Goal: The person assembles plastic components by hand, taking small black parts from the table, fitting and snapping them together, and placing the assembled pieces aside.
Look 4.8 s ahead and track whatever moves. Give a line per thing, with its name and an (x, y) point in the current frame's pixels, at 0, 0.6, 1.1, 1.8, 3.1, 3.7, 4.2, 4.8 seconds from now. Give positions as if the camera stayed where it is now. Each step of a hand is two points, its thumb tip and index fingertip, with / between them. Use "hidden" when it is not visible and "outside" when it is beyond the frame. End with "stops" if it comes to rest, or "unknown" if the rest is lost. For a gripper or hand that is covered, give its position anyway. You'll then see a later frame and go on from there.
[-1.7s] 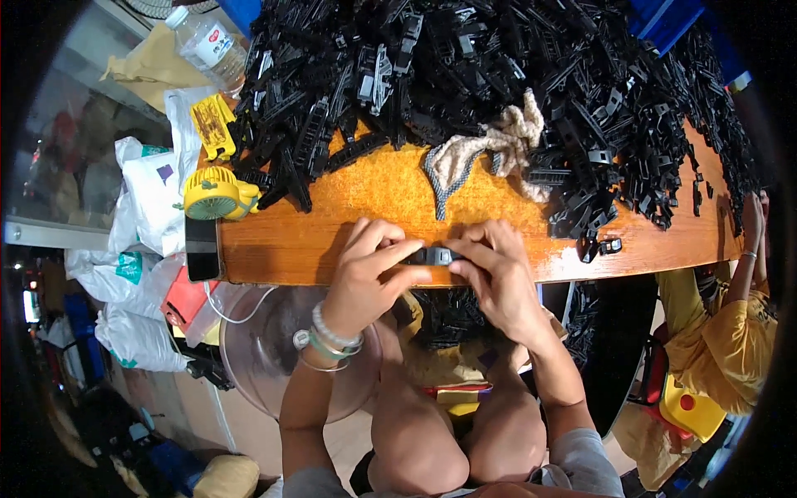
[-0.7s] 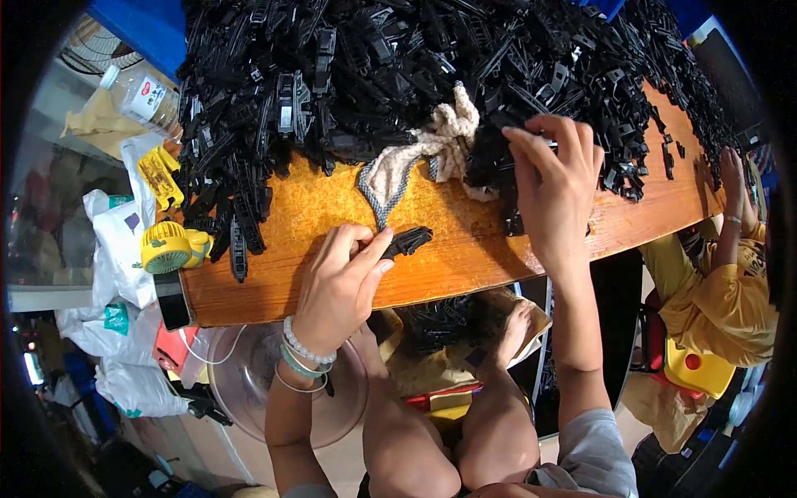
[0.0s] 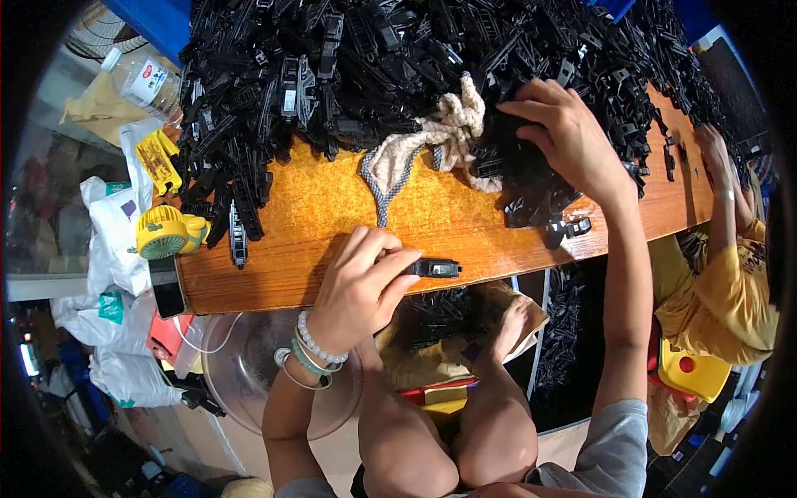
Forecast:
long black plastic base: (428, 268) (425, 261) (419, 261) (406, 264) hidden hidden hidden hidden
small black plastic cap: hidden (455, 214) (453, 258) (431, 260) hidden hidden hidden hidden
small black plastic cap: hidden (428, 237) (419, 220) (419, 220) (472, 219) (447, 234) (429, 268) hidden
long black plastic base: hidden hidden hidden hidden (302, 357) (328, 309) (390, 276) hidden
left hand: (409, 277)/(410, 252) (408, 272)/(407, 249) (402, 272)/(401, 251) (411, 270)/(410, 251) (280, 366)/(283, 356) (310, 322)/(294, 310) (373, 283)/(367, 262) (451, 230)/(451, 202)
right hand: (520, 128)/(507, 107) (464, 234)/(468, 221) (461, 264)/(459, 236) (440, 275)/(439, 248) (462, 242)/(456, 200) (450, 255)/(446, 224) (441, 283)/(435, 255) (516, 225)/(522, 212)

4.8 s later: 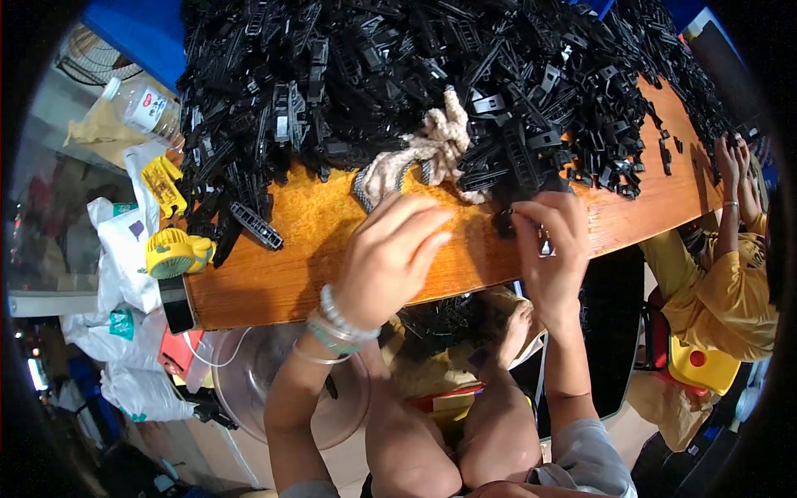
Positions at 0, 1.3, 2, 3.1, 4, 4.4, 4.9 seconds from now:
small black plastic cap: (545, 240) (577, 219) (544, 259) (442, 319) hidden hidden hidden
long black plastic base: hidden (306, 389) hidden (417, 319) hidden hidden hidden
long black plastic base: hidden hidden hidden hidden (470, 233) (401, 313) (308, 377)
small black plastic cap: hidden hidden hidden (545, 233) (576, 245) (544, 253) (542, 276)
left hand: (443, 240)/(442, 213) (304, 389)/(295, 387) (404, 278)/(397, 260) (401, 296)/(389, 270) (457, 252)/(449, 231) (393, 334)/(379, 309) (311, 386)/(300, 381)
right hand: (509, 231)/(514, 218) (584, 220)/(587, 201) (561, 253)/(545, 234) (436, 326)/(420, 304) (583, 251)/(578, 218) (546, 263)/(542, 228) (549, 290)/(540, 261)

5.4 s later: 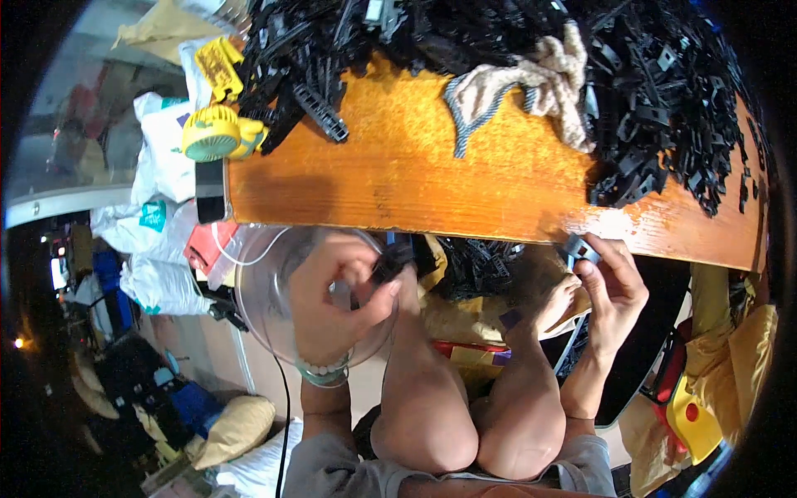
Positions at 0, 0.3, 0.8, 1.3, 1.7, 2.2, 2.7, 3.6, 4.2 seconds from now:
long black plastic base: (390, 263) (475, 208) (470, 209) (470, 212) (499, 260) (505, 263) (461, 215) (329, 288) hidden
small black plastic cap: (580, 250) (535, 216) (514, 209) (504, 212) (521, 265) (530, 267) (486, 213) hidden hidden
left hand: (390, 280)/(373, 252) (471, 218)/(466, 198) (475, 227)/(474, 195) (476, 229)/(471, 200) (481, 272)/(490, 247) (488, 274)/(494, 251) (475, 238)/(466, 194) (333, 303)/(324, 300) (553, 99)/(568, 90)
right hand: (573, 262)/(584, 233) (540, 230)/(551, 199) (523, 219)/(520, 193) (507, 226)/(514, 191) (495, 280)/(492, 240) (500, 288)/(494, 249) (504, 232)/(499, 209) (551, 286)/(548, 272) (608, 223)/(607, 191)

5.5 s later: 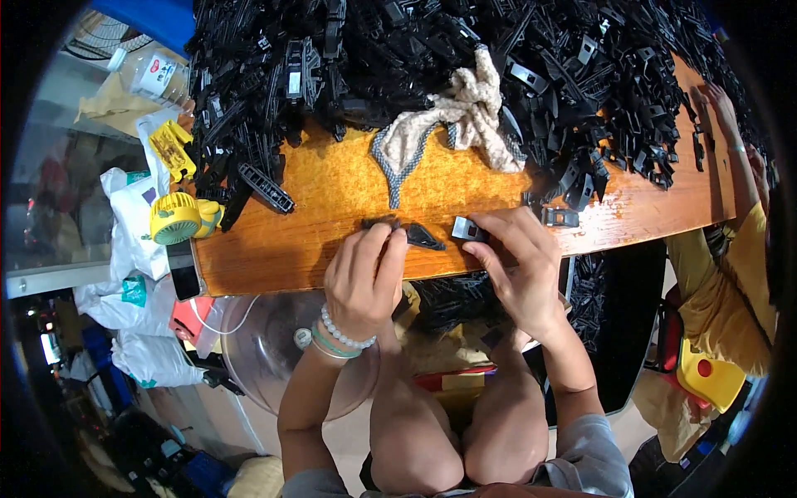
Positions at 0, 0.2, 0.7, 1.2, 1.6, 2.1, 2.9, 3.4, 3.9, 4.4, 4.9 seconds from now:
long black plastic base: (411, 233) (406, 245) (416, 251) (434, 315) hidden hidden hidden hidden hidden hidden hidden
small black plastic cap: (470, 229) (478, 228) (453, 251) (454, 322) hidden hidden hidden hidden hidden hidden hidden
long black plastic base: hidden hidden hidden hidden hidden (461, 238) (430, 239) (417, 239) hidden hidden hidden
small black plastic cap: hidden hidden hidden hidden (526, 212) (524, 205) (467, 242) (438, 239) hidden hidden hidden
long black plastic base: hidden hidden hidden hidden hidden (564, 173) (564, 173) (564, 173) (573, 165) (392, 262) (321, 331)
small black plastic cap: (560, 218) (560, 218) (560, 218) (560, 218) (560, 218) (560, 218) (560, 218) (560, 218) (561, 220) (553, 243) (539, 237)
left hand: (412, 252)/(394, 228) (435, 272)/(398, 245) (405, 263)/(400, 237) (465, 243)/(463, 207) (530, 156)/(547, 144) (443, 248)/(456, 218) (405, 251)/(407, 226) (413, 254)/(414, 226) (550, 185)/(559, 165) (361, 292)/(366, 265) (316, 340)/(311, 332)
right hand: (473, 247)/(477, 217) (479, 245)/(487, 213) (465, 266)/(464, 237) (504, 258)/(517, 236) (564, 187)/(568, 160) (517, 223)/(531, 184) (482, 256)/(477, 226) (456, 252)/(450, 221) (548, 234)/(567, 210) (561, 241)/(563, 225) (539, 253)/(542, 218)

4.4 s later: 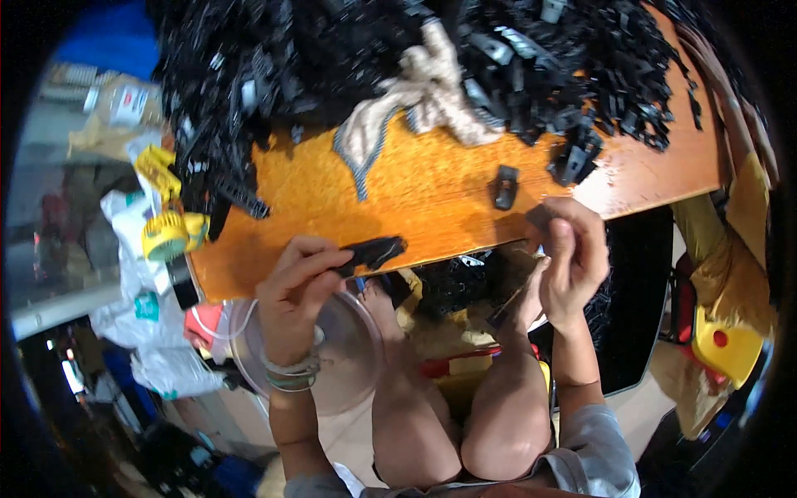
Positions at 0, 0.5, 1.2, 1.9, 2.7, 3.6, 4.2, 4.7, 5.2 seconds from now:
long black plastic base: (370, 254) (327, 323) (396, 236) hidden hidden hidden hidden hidden hidden
small black plastic cap: (539, 222) (521, 217) (425, 232) hidden hidden hidden hidden hidden hidden
small black plastic cap: (504, 187) (504, 187) (504, 187) (491, 202) (477, 217) hidden hidden hidden hidden
left hand: (343, 287)/(344, 259) (324, 332)/(319, 324) (385, 248)/(381, 231) (536, 59)/(549, 51) (422, 225)/(420, 199) (512, 181)/(509, 157) (569, 35)/(559, 34) (568, 75)/(562, 65) (523, 179)/(530, 154)
right hand: (552, 218)/(552, 201) (526, 234)/(528, 194) (451, 243)/(438, 213) (533, 192)/(520, 157) (485, 233)/(485, 202) (560, 200)/(577, 177) (550, 191)/(561, 155) (549, 186)/(558, 151) (556, 184)/(562, 150)

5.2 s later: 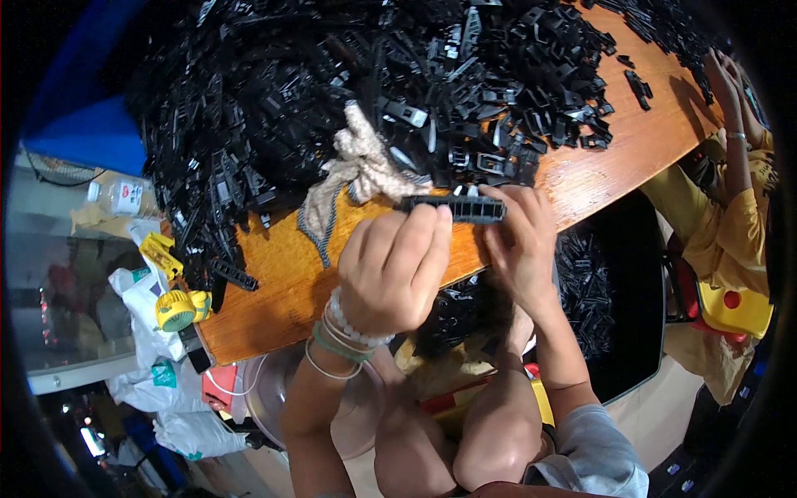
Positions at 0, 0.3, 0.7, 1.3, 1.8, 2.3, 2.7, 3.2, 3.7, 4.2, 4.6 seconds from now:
long black plastic base: (453, 209) (400, 258) (321, 355) (332, 378) (375, 279) (374, 284) (369, 312) hidden hidden hidden hidden
small black plastic cap: hidden (504, 201) (530, 193) (527, 191) (446, 237) (405, 274) (392, 304) hidden hidden hidden hidden
bunch of black plastic caps: hidden hidden hidden hidden hidden hidden (548, 88) (549, 90) (522, 117) (508, 142) (510, 180)
left hand: (436, 231)/(436, 210) (384, 276)/(379, 264) (325, 370)/(304, 349) (340, 387)/(323, 376) (383, 298)/(367, 290) (359, 297)/(350, 280) (375, 316)/(356, 285) (485, 130)/(485, 116) (522, 229)/(524, 174) (521, 209)/(509, 162) (370, 80)/(346, 77)
right hand: (492, 218)/(488, 187) (512, 220)/(512, 192) (527, 206)/(525, 181) (527, 208)/(526, 183) (453, 254)/(449, 230) (422, 280)/(406, 258) (412, 310)/(397, 291) (547, 68)/(552, 49) (501, 71)/(515, 50) (505, 85)/(502, 69) (531, 112)/(527, 95)

